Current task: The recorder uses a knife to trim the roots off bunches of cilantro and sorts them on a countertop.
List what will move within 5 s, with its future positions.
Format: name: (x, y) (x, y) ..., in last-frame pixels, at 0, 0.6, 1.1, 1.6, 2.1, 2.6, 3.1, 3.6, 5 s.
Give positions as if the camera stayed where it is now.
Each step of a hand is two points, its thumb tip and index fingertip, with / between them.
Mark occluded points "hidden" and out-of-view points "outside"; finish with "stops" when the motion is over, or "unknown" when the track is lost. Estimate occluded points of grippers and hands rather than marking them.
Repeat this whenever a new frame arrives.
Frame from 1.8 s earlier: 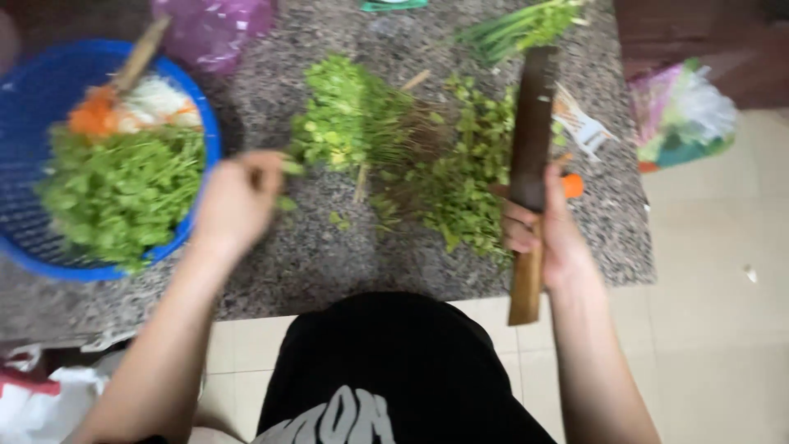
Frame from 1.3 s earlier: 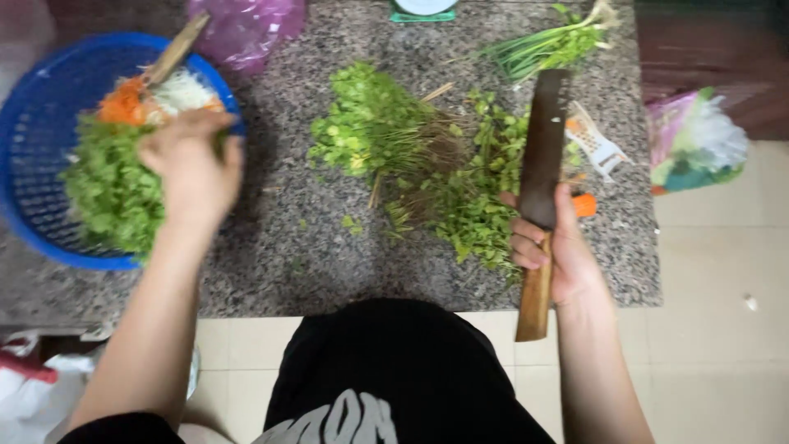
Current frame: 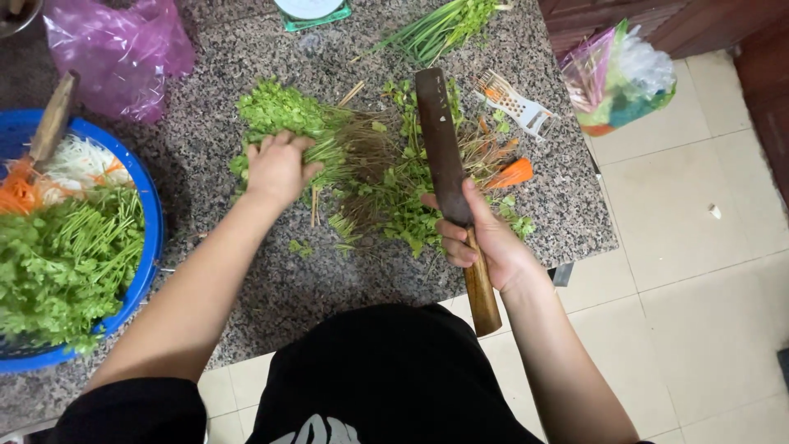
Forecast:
large knife with wooden handle: (452, 197) (452, 201) (401, 213) (361, 202) (369, 195) (414, 185) (388, 177) (388, 177) (410, 189)
bunch of cilantro: (302, 138) (309, 130) (294, 118) (296, 136) (171, 114) (284, 164) (306, 156) (335, 197) (362, 201)
left hand: (320, 164)/(309, 148) (299, 138)/(301, 138) (284, 120)/(288, 123) (308, 153)/(300, 141) (118, 73)/(158, 83) (234, 124)/(269, 119) (303, 162)/(318, 128) (340, 182)/(347, 163) (377, 202)/(386, 194)
right hand: (471, 179)/(420, 203) (470, 185)/(423, 207) (394, 218)/(400, 208) (349, 199)/(352, 194) (358, 209)/(381, 175) (420, 209)/(437, 172) (352, 216)/(358, 194) (395, 186)/(388, 194) (424, 217)/(429, 201)

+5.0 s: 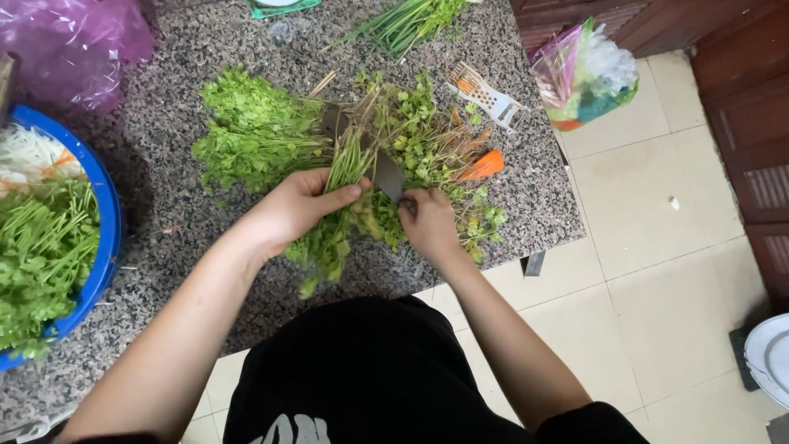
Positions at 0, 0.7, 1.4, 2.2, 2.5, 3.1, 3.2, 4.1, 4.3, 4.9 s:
large knife with wooden handle: (390, 180) (445, 172) (418, 222) (419, 152) (405, 167) stops
bunch of cilantro: (341, 191) (344, 200) (359, 186) (323, 197) (306, 185) (304, 191) (304, 192) (283, 219) (282, 227) (284, 227)
left hand: (356, 192)/(365, 184) (350, 168)/(369, 186) (374, 202)/(372, 196) (304, 153)/(325, 154) (264, 135)/(288, 128) (277, 142)/(300, 139) (278, 141)/(306, 136) (255, 170)/(266, 149) (246, 169)/(265, 126) (254, 174)/(289, 129)
right hand: (403, 209)/(409, 193) (445, 213)/(451, 198) (423, 262)/(430, 247) (404, 188)/(407, 161) (363, 203)/(372, 166) (433, 170)/(428, 169) (419, 177)/(448, 151) (414, 172)/(412, 158) (393, 188)/(359, 190) (289, 250)/(297, 215)

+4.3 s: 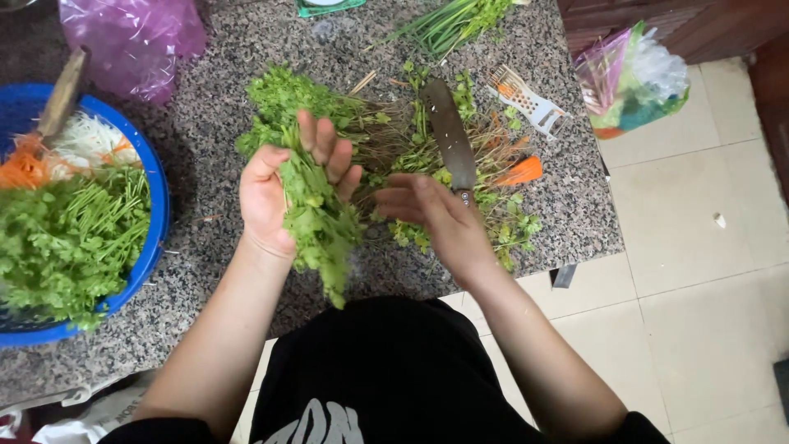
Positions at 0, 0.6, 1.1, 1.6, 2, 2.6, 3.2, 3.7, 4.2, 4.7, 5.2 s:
bunch of cilantro: (316, 212) (317, 212) (319, 218) (299, 215) (289, 219) (296, 225) (308, 224) (345, 203) (371, 189) (383, 199) (380, 207)
left hand: (284, 154)/(305, 113) (292, 158)/(329, 116) (309, 174)/(313, 155) (290, 171)/(285, 144) (266, 173)/(283, 122) (273, 183)/(284, 151) (287, 183)/(292, 172) (339, 165)/(351, 154) (324, 159)/(347, 138) (360, 192)/(355, 163) (363, 194)/(360, 173)
right hand: (425, 180)/(390, 181) (324, 234)/(334, 200) (355, 203)/(356, 197) (408, 187)/(414, 163) (317, 255)/(332, 220) (324, 210)/(335, 200) (376, 195)/(383, 190) (345, 220)/(388, 164) (380, 214)/(365, 213) (386, 224)/(370, 223) (386, 235)/(367, 233)

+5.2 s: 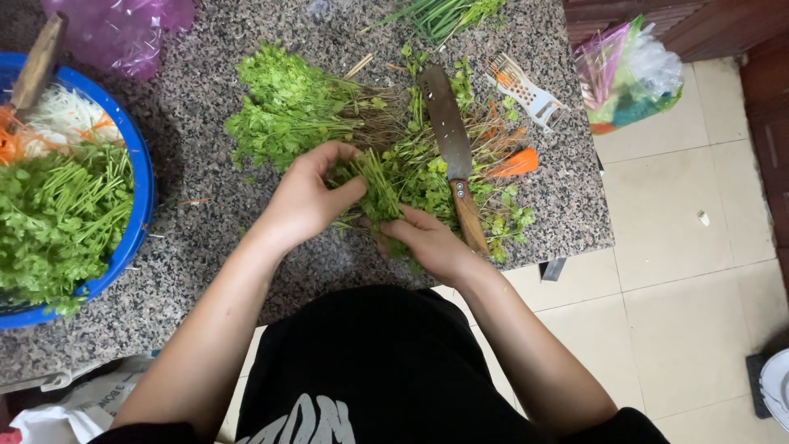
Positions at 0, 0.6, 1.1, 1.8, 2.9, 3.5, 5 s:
bunch of cilantro: (381, 197) (382, 206) (384, 210) (451, 208) (63, 226) (71, 215) (71, 215)
left hand: (363, 184)/(361, 162) (361, 180)/(366, 152) (347, 170)/(357, 148) (351, 156)/(352, 142) (112, 200)/(14, 159) (109, 193)/(12, 126) (306, 133)/(307, 120)
right hand: (386, 226)/(366, 223) (388, 237)/(370, 235) (397, 241)/(380, 242) (460, 233)/(452, 237) (408, 198)/(391, 195) (422, 189)/(404, 185) (430, 201)/(419, 193)

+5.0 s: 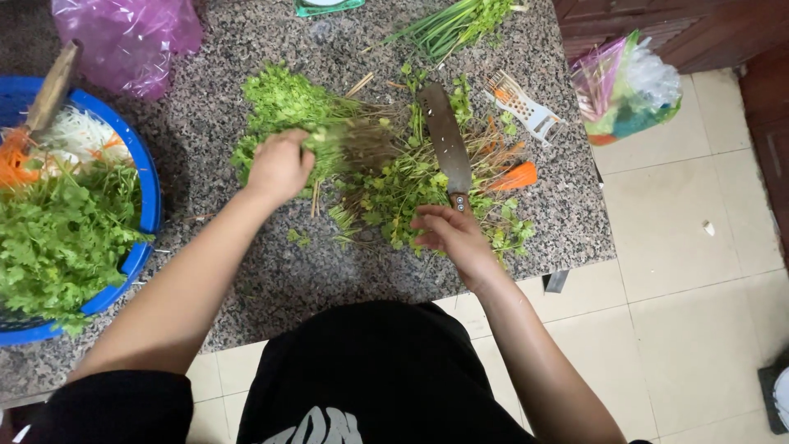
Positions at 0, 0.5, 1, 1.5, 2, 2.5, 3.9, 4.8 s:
large knife with wooden handle: (455, 169) (455, 169) (455, 169) (455, 169) (455, 169) (455, 169) (452, 224) (420, 278)
bunch of cilantro: (314, 142) (321, 127) (320, 142) (319, 132) (303, 115) (264, 161) (288, 264) (340, 248)
left hand: (308, 154)/(309, 141) (307, 143)/(304, 125) (334, 175)/(322, 151) (330, 144)/(319, 136) (316, 121)/(313, 119) (275, 167)/(298, 158) (297, 250)/(318, 252) (372, 244)/(369, 238)
right hand: (430, 218)/(419, 210) (363, 192)/(354, 177) (329, 182)/(329, 144) (343, 192)/(336, 151) (352, 200)/(344, 139) (369, 192)/(364, 149) (461, 292)/(467, 273) (449, 320)/(444, 291)

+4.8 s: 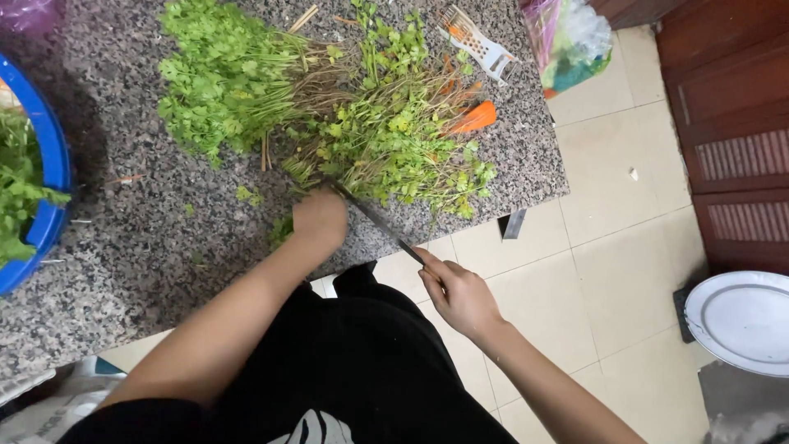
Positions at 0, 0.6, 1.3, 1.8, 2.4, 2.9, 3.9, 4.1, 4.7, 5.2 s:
large knife with wooden handle: (392, 234) (387, 231) (446, 111) stops
bunch of cilantro: (296, 216) (315, 220) (338, 172) (346, 148) (374, 166) (384, 161) (330, 151) (335, 152) (331, 162) (315, 166)
left hand: (331, 208)/(327, 203) (340, 222)/(339, 212) (326, 137)/(332, 116) (323, 112)/(342, 105) (332, 163)/(359, 155) (329, 196)/(335, 201) (342, 170)/(336, 146) (329, 177)/(317, 143) (333, 183)/(328, 153) (307, 182)/(347, 121)
right hand: (422, 275)/(415, 247) (408, 265)/(404, 239) (390, 157)/(393, 135) (357, 189)/(370, 171) (403, 204)/(412, 179) (417, 202)/(424, 180) (348, 233)/(355, 202) (383, 170)/(385, 146) (404, 140)/(408, 132) (418, 141)/(414, 127)

